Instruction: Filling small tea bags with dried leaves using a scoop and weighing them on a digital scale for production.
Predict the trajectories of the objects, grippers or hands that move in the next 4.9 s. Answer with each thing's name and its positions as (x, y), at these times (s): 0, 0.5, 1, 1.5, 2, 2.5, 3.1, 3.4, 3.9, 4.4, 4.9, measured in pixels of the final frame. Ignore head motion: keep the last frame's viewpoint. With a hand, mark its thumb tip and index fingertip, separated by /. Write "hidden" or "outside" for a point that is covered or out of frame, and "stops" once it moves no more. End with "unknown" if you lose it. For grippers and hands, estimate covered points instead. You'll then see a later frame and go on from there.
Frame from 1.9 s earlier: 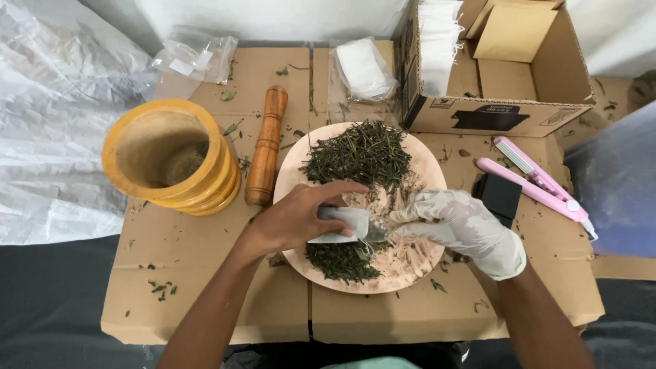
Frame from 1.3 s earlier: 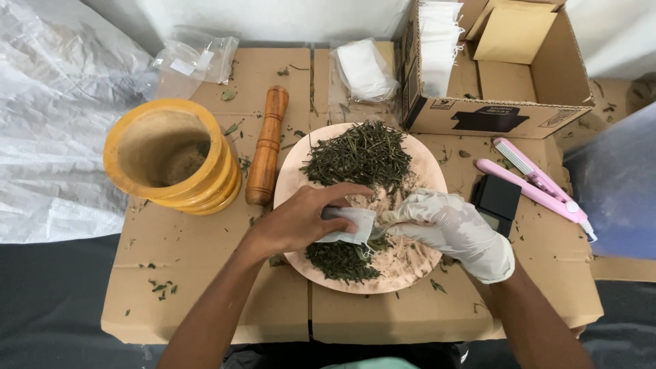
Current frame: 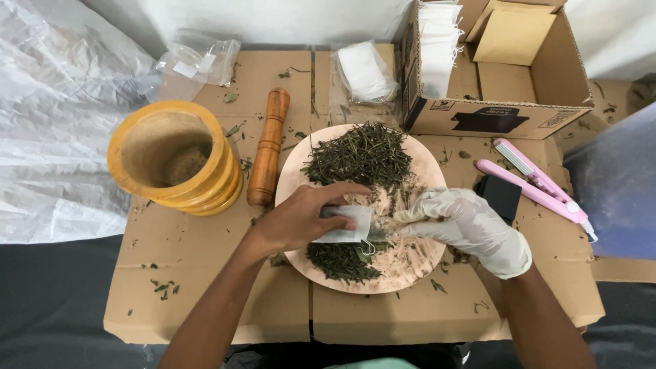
white drawstring tea bag: (344, 223) (350, 226) (348, 226) (343, 222) (344, 220) (344, 223) (343, 220) (338, 203) (354, 192) (361, 184) (364, 199)
clear plastic spoon: (395, 231) (387, 225) (392, 230) (405, 218) (401, 232) (401, 237) (398, 239) (398, 226) (392, 218) hidden hidden
left hand: (353, 227)/(369, 194) (359, 235)/(374, 199) (354, 231)/(372, 197) (351, 224)/(366, 190) (353, 223)/(368, 190) (356, 226)/(370, 191) (355, 222)/(369, 185) (345, 201)/(353, 176) (346, 186)/(346, 170) (352, 183)/(346, 176) (361, 192)/(364, 187)
right hand: (403, 232)/(405, 217) (391, 232)/(392, 218) (394, 233)/(393, 220) (407, 223)/(408, 208) (407, 239)/(412, 229) (403, 246)/(409, 235) (400, 246)/(402, 236) (402, 236)/(403, 224) (386, 234)/(392, 189) (381, 176)/(380, 168) (383, 186)/(380, 176)

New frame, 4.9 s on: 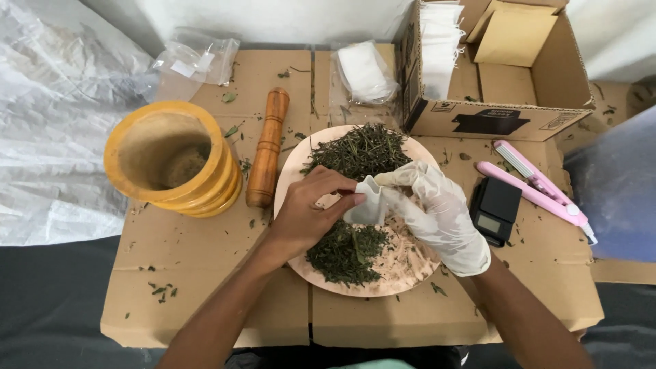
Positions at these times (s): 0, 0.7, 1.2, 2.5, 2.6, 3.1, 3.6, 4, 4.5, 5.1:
white drawstring tea bag: (365, 202) (378, 201) (374, 194) (374, 180) (376, 183) (376, 181) (378, 179) (378, 177) (387, 172) (379, 181)
right hand: (384, 190)/(381, 179) (375, 199)/(383, 188) (385, 189)/(379, 176) (357, 209)/(359, 186) (358, 210)/(361, 187) (360, 207)/(365, 182) (360, 208)/(366, 181) (354, 212)/(361, 182) (367, 198)/(363, 175) (356, 211)/(360, 184)

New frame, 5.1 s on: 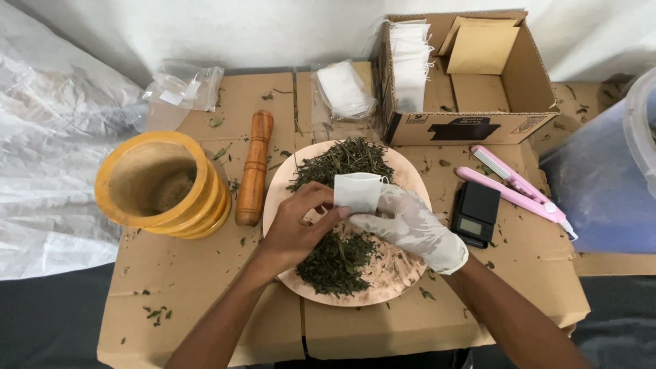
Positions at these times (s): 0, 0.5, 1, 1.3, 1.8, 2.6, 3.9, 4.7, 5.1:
right hand: (337, 224)/(340, 198) (352, 216)/(348, 199) (475, 207)/(459, 191) (490, 222)/(471, 199) (487, 226)/(465, 199) (345, 228)/(344, 203) (350, 216)/(357, 214) (362, 217)/(365, 207) (355, 219)/(360, 208)

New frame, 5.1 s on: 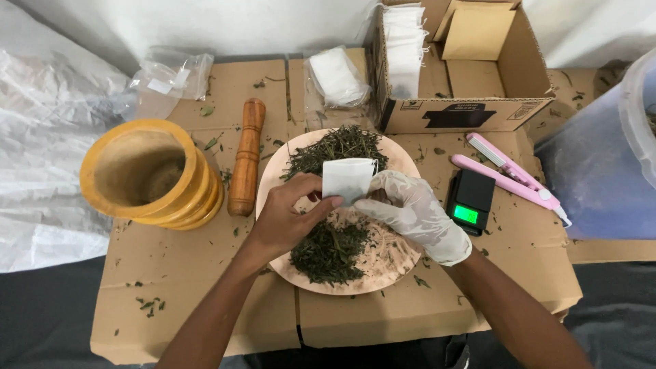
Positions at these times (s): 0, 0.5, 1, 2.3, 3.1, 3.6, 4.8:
white drawstring tea bag: (346, 180) (351, 182) (355, 188) (483, 175) (480, 177) (485, 175) (434, 43)
left hand: (339, 198)/(341, 192) (338, 199)/(340, 197) (346, 209)/(346, 208) (348, 205)/(351, 203) (339, 196)/(342, 195) (339, 195)/(336, 196) (416, 63)/(408, 35)
right hand: (349, 207)/(354, 196) (353, 205)/(357, 193) (345, 214)/(348, 186) (510, 164)/(534, 163) (498, 171)/(518, 167) (504, 163)/(529, 145) (450, 29)/(452, 11)

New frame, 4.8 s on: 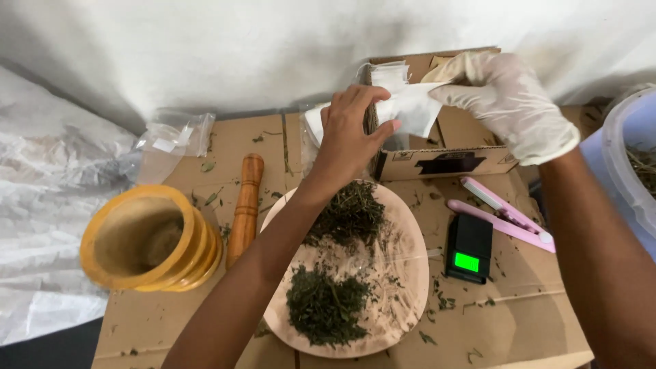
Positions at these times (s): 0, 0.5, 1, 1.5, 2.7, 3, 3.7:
white drawstring tea bag: (412, 109) (402, 130) (396, 136) (395, 132) (388, 128) stops
left hand: (398, 123)/(389, 99) (395, 121)/(395, 117) (394, 123)/(394, 118) (388, 118)/(390, 114) (332, 150)/(328, 136) (322, 137)/(327, 136) (306, 142)/(318, 123)
right hand: (426, 95)/(426, 79) (403, 128)/(402, 117) (408, 149)/(413, 147) (401, 139)/(413, 136) (341, 171)/(337, 170) (333, 149)/(333, 148) (325, 141)/(326, 147)

